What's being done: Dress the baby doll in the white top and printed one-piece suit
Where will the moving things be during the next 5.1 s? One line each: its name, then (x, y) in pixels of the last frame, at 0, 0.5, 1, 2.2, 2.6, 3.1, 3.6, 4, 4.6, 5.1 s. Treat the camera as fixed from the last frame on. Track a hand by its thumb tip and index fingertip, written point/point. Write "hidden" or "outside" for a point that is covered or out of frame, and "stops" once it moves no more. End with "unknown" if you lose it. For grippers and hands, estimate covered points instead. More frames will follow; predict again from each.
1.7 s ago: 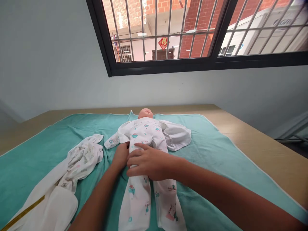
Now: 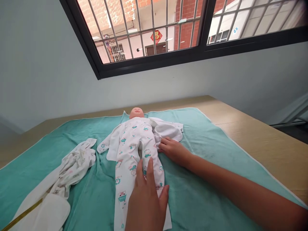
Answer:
left hand: (161, 183)/(152, 159) (155, 179)/(146, 156) (161, 175)/(152, 155) (119, 141)/(119, 144) (121, 135)/(120, 129) (142, 127)/(147, 125) (133, 124)/(133, 121) (134, 126)/(133, 122) (126, 119)/(127, 122) (149, 130)/(148, 120)

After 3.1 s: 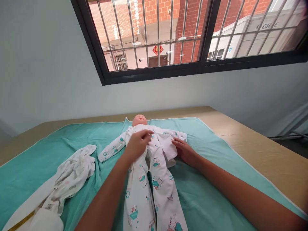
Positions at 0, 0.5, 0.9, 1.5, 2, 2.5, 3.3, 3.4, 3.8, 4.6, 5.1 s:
white printed baby top: (149, 138) (145, 136) (139, 137) (142, 138) (143, 134) (140, 136) (140, 136) (141, 136) (142, 133) (143, 141) (143, 143)
left hand: (148, 136)/(152, 134) (137, 132)/(136, 129) (138, 134)/(137, 130) (131, 127)/(131, 131) (154, 139)/(153, 129) (137, 158)/(133, 156) (138, 154)/(134, 154) (137, 152)/(133, 155) (143, 150)/(141, 157) (144, 146)/(140, 146) (143, 141)/(142, 146)
right hand: (171, 142)/(169, 143) (158, 135)/(159, 133) (137, 122)/(140, 125) (141, 128)/(139, 127) (152, 132)/(150, 132) (155, 154)/(153, 155) (141, 163)/(145, 157) (143, 161)/(146, 158) (148, 154)/(154, 156) (146, 146)/(147, 148) (146, 142)/(149, 146)

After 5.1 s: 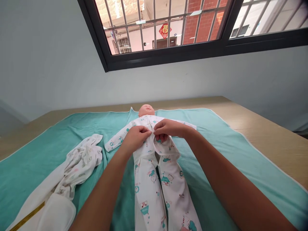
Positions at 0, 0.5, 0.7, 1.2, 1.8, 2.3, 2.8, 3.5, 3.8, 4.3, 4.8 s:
left hand: (152, 133)/(150, 138) (152, 132)/(151, 137) (153, 132)/(151, 138) (152, 133)/(149, 139) (153, 135)/(154, 134) (150, 133)/(150, 132) (150, 131)/(148, 128) (150, 124)/(148, 126) (150, 120)/(149, 123) stops
right hand: (156, 135)/(158, 138) (158, 135)/(156, 139) (157, 136)/(157, 139) (153, 133)/(155, 136) (149, 129)/(154, 134) (151, 134)/(153, 134) (154, 129)/(153, 128) (151, 125)/(153, 126) (151, 122)/(152, 123) (152, 124)/(153, 123) (151, 125)/(153, 125)

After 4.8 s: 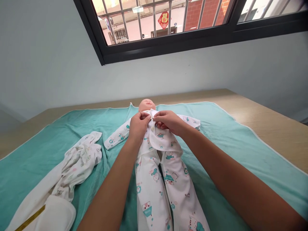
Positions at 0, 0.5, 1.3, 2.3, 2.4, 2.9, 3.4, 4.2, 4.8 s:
left hand: (151, 116)/(150, 117) (151, 117)/(149, 116) (149, 120)/(147, 116) (149, 118)/(144, 114) (149, 119)/(144, 115) (149, 118)/(144, 116) (148, 120)/(145, 118) (147, 118)/(147, 114) (146, 119)/(141, 115)
right hand: (152, 121)/(154, 121) (153, 118)/(152, 118) (151, 121)/(148, 117) (152, 119)/(155, 127) (151, 120)/(154, 127) (152, 120)/(152, 118) (151, 120)/(151, 124) stops

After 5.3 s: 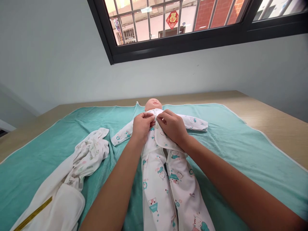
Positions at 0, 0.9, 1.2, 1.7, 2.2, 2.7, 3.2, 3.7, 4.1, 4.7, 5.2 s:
left hand: (156, 117)/(153, 115) (159, 116)/(159, 115) (159, 117)/(158, 117) (161, 117)/(159, 120) (160, 117)/(159, 117) (159, 117)/(159, 116) (157, 118)/(159, 118) (160, 118)/(160, 118) (158, 118)/(159, 117) (156, 118)/(153, 115) (150, 114)/(152, 112)
right hand: (161, 118)/(159, 122) (160, 118)/(158, 120) (160, 118)/(159, 117) (162, 119)/(161, 117) (161, 118)/(160, 116) (161, 118)/(160, 116) (161, 119)/(161, 118) (161, 119)/(162, 118) (161, 118)/(161, 118) (159, 120)/(159, 117) (155, 107)/(160, 112)

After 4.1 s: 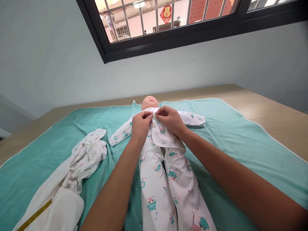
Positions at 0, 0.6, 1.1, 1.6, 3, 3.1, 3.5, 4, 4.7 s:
left hand: (153, 115)/(154, 115) (152, 116)/(149, 113) (146, 112)/(148, 110) (150, 108)/(151, 109) (149, 105)/(150, 105) (149, 105)/(150, 106) (150, 105)/(150, 107) (150, 106)/(151, 107) (152, 108)/(153, 107)
right hand: (157, 116)/(156, 115) (155, 117)/(155, 115) (151, 105)/(156, 110) (153, 108)/(154, 111) (151, 104)/(151, 107) (151, 105)/(151, 108) (152, 108)/(150, 108) stops

